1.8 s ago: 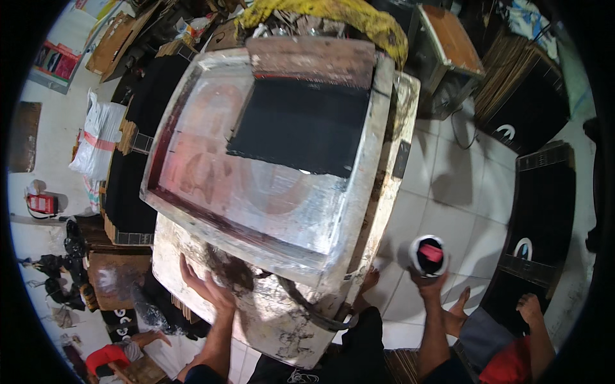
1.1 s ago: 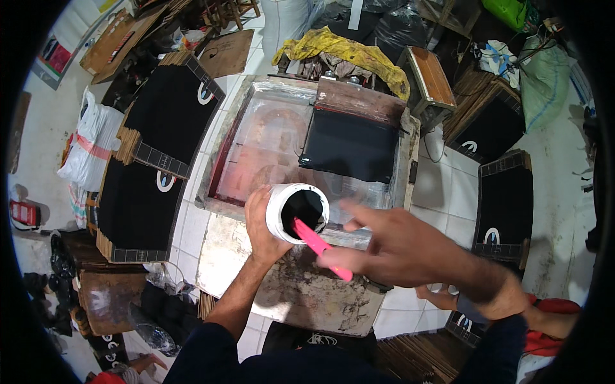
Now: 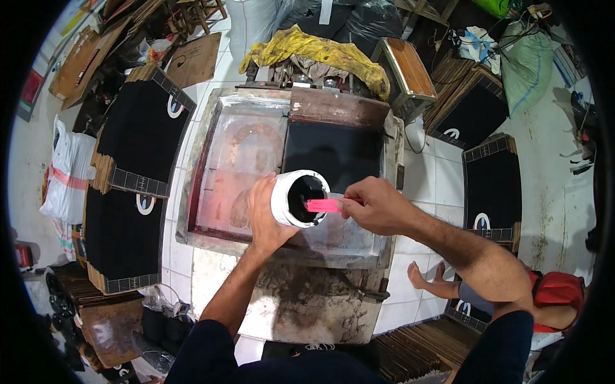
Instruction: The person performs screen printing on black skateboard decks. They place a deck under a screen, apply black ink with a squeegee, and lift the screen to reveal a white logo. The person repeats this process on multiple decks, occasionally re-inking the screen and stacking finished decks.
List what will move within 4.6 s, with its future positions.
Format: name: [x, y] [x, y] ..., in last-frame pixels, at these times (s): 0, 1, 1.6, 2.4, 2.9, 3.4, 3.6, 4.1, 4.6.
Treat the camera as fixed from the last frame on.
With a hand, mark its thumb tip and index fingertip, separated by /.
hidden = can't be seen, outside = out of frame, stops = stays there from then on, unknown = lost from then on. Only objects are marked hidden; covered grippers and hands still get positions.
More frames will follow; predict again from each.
white ink jar: [300, 199] [250, 169] [289, 153] [351, 176] [424, 242] [324, 265] [319, 265] hidden hidden
pink spatula: [324, 205] [353, 172] [390, 189] [402, 170] [468, 220] [344, 247] stops
small squeeze bottle with purple tip: hidden hidden hidden hidden hidden [310, 237] [310, 237] [351, 225] [430, 198]
left hand: [308, 214]/[273, 177] [271, 189]/[220, 163] [294, 176]/[259, 138] [355, 204]/[326, 158] [381, 295]/[369, 278] [276, 319]/[254, 311] [284, 327]/[272, 315] [285, 303]/[260, 297] [288, 294]/[272, 289]
right hand: [341, 206]/[351, 214] [364, 186]/[368, 187] [394, 204]/[396, 205] [402, 171]/[402, 140] [409, 267]/[415, 236] [330, 273]/[329, 252] [327, 267]/[324, 249] [363, 224]/[364, 214] [427, 195]/[426, 197]

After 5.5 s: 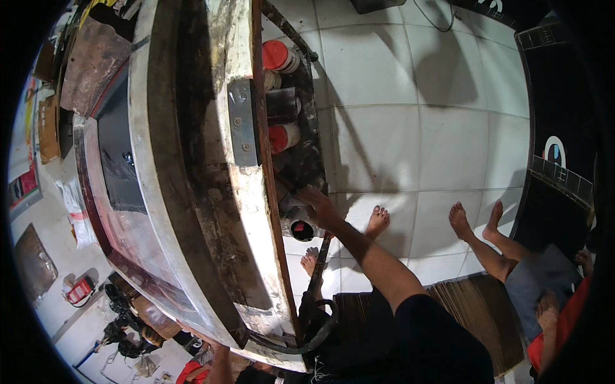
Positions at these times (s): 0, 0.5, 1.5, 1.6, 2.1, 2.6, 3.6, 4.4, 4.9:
wooden printing screen frame: [135, 192] [135, 192] [126, 187] [118, 193] [52, 156] hidden hidden hidden hidden
black printing board with white logo: hidden hidden hidden hidden [114, 240] [191, 228] [94, 276] [175, 259] [165, 255]
curved dark screen support arm: [309, 344] [309, 344] [345, 350] hidden hidden hidden hidden hidden hidden
left hand: [203, 329]/[180, 313] [201, 311]/[188, 302] [166, 260]/[163, 252] [160, 263]/[156, 255] [120, 255]/[114, 248] [202, 274]/[203, 270] [103, 322]/[110, 326] [164, 277]/[159, 270] [157, 268]/[147, 260]
right hand: [304, 206]/[297, 194] [351, 167]/[361, 154] [367, 345]/[380, 340] [273, 339]/[270, 341] unknown

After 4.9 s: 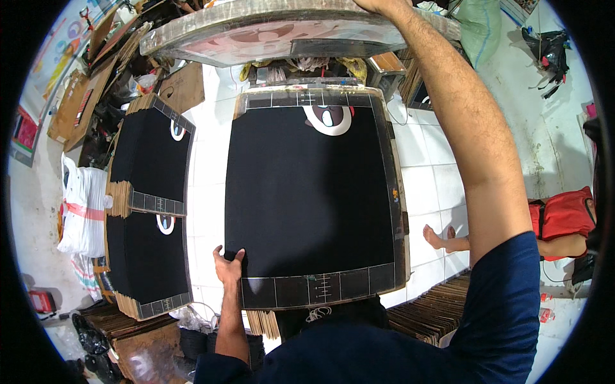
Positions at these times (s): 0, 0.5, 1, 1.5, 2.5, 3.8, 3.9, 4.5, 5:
wooden printing screen frame: [298, 34] [303, 68] [309, 145] [305, 146] [309, 142] stops
wooden squeegee: [334, 71] [334, 71] [334, 71] [330, 88] [331, 92] [334, 99] [334, 101] [342, 129] [341, 129]
left hand: [241, 252]/[221, 250] [240, 224]/[224, 224] [246, 210]/[261, 220] [287, 227]/[279, 208] [285, 228]/[280, 209] [282, 232]/[278, 214] [282, 231]/[277, 213] [281, 225]/[279, 207] [283, 222]/[279, 204]
right hand: outside [351, 26]/[355, 21] [336, 132]/[346, 107] [332, 106]/[333, 96] [331, 109]/[332, 101] [333, 111]/[331, 102] [334, 115]/[333, 104] [343, 142]/[339, 137] [344, 143]/[340, 131]

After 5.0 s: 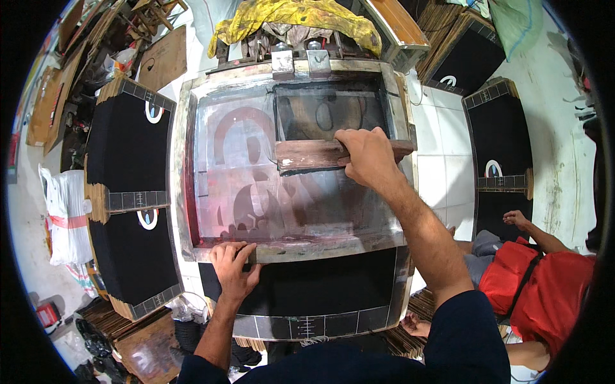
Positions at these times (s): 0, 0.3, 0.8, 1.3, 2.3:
wooden printing screen frame: [296, 165] [298, 164] [296, 175] [274, 39] outside
wooden squeegee: [343, 154] [332, 85] [334, 76] hidden hidden
left hand: [259, 262]/[253, 245] [258, 265]/[252, 247] [262, 264]/[252, 247] [174, 263]/[173, 263] [225, 308]/[222, 306]
right hand: [345, 160]/[341, 142] [329, 90]/[328, 73] [348, 217]/[357, 200] outside unknown

